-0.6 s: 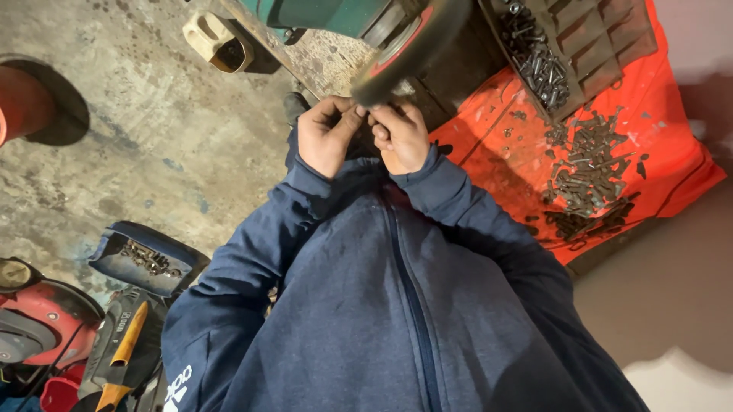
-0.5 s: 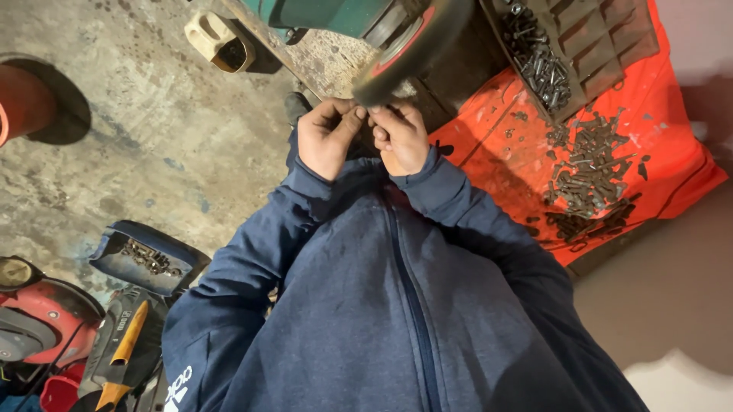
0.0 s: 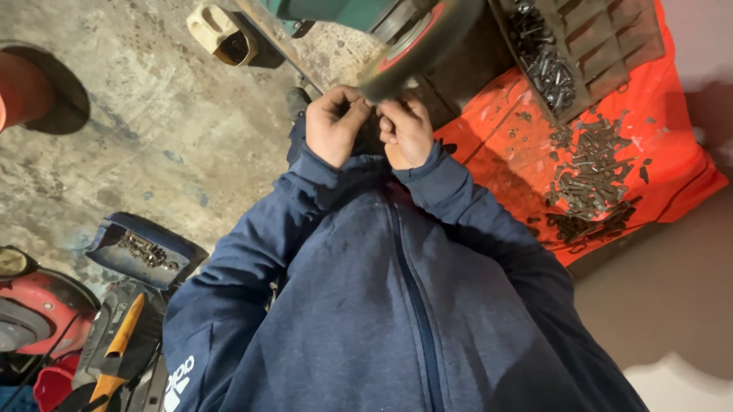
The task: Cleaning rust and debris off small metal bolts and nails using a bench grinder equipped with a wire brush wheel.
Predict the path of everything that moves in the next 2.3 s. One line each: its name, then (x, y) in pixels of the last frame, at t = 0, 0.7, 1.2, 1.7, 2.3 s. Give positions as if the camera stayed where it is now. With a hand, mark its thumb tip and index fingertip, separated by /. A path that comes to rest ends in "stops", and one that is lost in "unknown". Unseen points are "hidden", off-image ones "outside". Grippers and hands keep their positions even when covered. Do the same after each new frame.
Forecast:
small metal bolt: (374, 103) (369, 119) (372, 127) (373, 127) (374, 114)
left hand: (367, 102)/(369, 104) (364, 127)/(368, 122) (366, 137)/(366, 127) (367, 136)/(365, 124) (367, 124)/(366, 113)
right hand: (384, 100)/(382, 99) (378, 121)/(375, 122) (380, 126)/(379, 115) (379, 129)/(382, 122) (381, 116)/(377, 118)

